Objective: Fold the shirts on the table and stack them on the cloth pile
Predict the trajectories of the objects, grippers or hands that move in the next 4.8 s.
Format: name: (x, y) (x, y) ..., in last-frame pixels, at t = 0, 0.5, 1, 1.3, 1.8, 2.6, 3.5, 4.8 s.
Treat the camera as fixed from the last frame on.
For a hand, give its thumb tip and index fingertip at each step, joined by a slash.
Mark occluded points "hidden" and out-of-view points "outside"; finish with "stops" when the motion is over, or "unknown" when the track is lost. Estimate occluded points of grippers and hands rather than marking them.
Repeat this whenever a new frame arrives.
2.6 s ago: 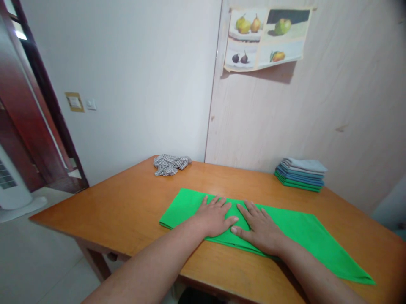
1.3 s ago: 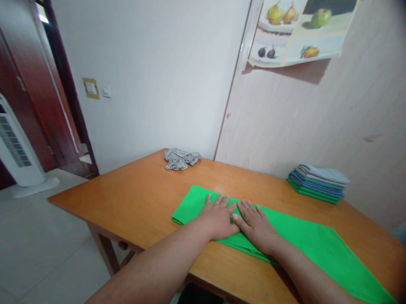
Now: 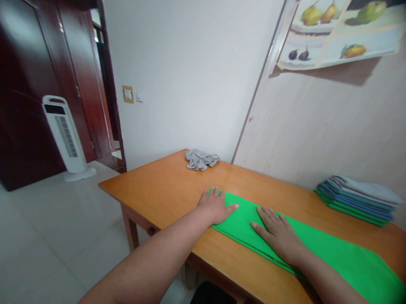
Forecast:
left hand: (240, 205)/(224, 191) (232, 205)/(220, 192) (257, 213)/(249, 201) (260, 223)/(247, 204) (259, 226)/(247, 204) (271, 256)/(281, 251) (274, 255)/(273, 253) (316, 274)/(300, 238)
right hand: (253, 227)/(258, 210) (252, 226)/(258, 209) (251, 224)/(257, 209) (256, 221)/(258, 207) (259, 222)/(270, 212) (315, 281)/(304, 260) (317, 278)/(310, 280) outside/(367, 294)

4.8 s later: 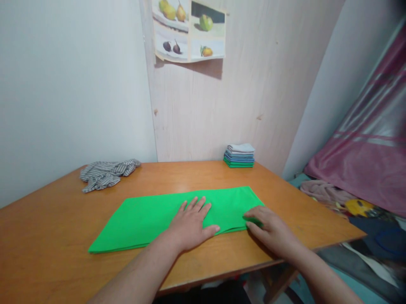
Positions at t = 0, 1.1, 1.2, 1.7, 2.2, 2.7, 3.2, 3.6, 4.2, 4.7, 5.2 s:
right hand: (250, 224)/(244, 219) (259, 215)/(258, 218) (256, 209)/(258, 213) (223, 204)/(231, 192) (235, 200)/(245, 190) (219, 195)/(224, 185) (208, 206)/(211, 196) (209, 206)/(211, 196) (190, 212)/(197, 198) unknown

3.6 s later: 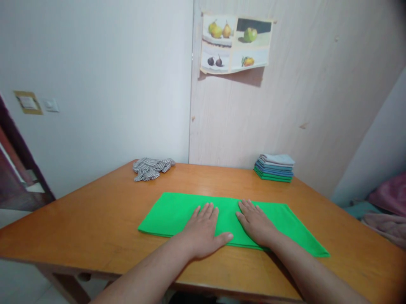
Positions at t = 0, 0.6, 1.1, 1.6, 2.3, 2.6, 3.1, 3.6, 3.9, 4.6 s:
green shirt: (228, 220) (228, 220) (228, 220) (228, 220) (228, 220) (228, 220) (243, 226) (251, 225) (257, 225) (257, 225)
left hand: (232, 235)/(219, 210) (235, 247)/(218, 207) (198, 215)/(187, 201) (191, 211)/(181, 197) (175, 202)/(171, 198) (160, 200)/(153, 208) (164, 214)/(156, 213) (174, 201)/(170, 200) (197, 198)/(192, 192) (224, 211)/(218, 208)
right hand: (237, 214)/(240, 205) (218, 215)/(225, 203) unknown

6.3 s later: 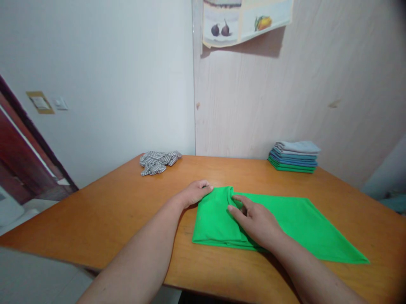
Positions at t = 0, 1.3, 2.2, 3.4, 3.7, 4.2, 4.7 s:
green shirt: (263, 223) (259, 219) (259, 219) (263, 222) (256, 220) (247, 221) hidden
left hand: (216, 188)/(211, 193) (241, 210)/(234, 196) (245, 215)/(235, 195) (249, 229)/(235, 194) stops
right hand: (231, 209)/(233, 200) (248, 196)/(245, 197) (237, 244)/(236, 242) (307, 212)/(308, 216) (287, 205)/(280, 197) (260, 215)/(254, 203) unknown

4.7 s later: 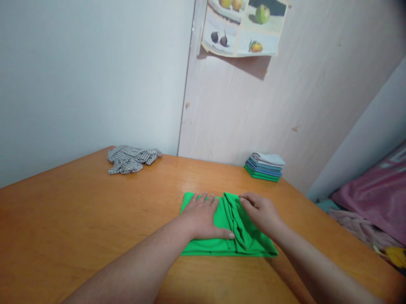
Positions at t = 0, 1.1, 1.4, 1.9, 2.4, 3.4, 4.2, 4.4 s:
green shirt: hidden (219, 227) (219, 229) (224, 235) (237, 232) (236, 232) (235, 231) (238, 233)
left hand: (233, 238)/(220, 201) (218, 203)/(214, 194) (204, 200)/(200, 200) (203, 206)/(196, 211) (213, 227)/(204, 238) (223, 254)/(214, 249) unknown

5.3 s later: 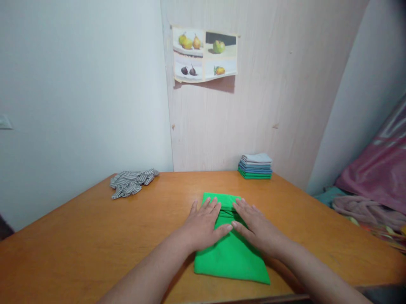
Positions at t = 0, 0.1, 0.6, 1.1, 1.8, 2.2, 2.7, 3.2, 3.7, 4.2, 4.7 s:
green shirt: (228, 239) (228, 239) (228, 239) (228, 235) (228, 236) (231, 249) (232, 252) (231, 251) (231, 239) stops
left hand: (231, 229)/(222, 207) (228, 233)/(220, 212) (227, 238)/(219, 214) (224, 233)/(219, 216) (212, 225)/(201, 223) (200, 224)/(199, 225) (204, 230)/(202, 227) unknown
right hand: (235, 227)/(233, 208) (235, 231)/(232, 213) (233, 205)/(230, 198) (232, 205)/(230, 201) (242, 207)/(239, 205) (252, 255)/(241, 252) (255, 276)/(239, 263) (250, 288)/(238, 271) (223, 271)/(219, 250) (218, 264)/(208, 246) (214, 271)/(208, 249)

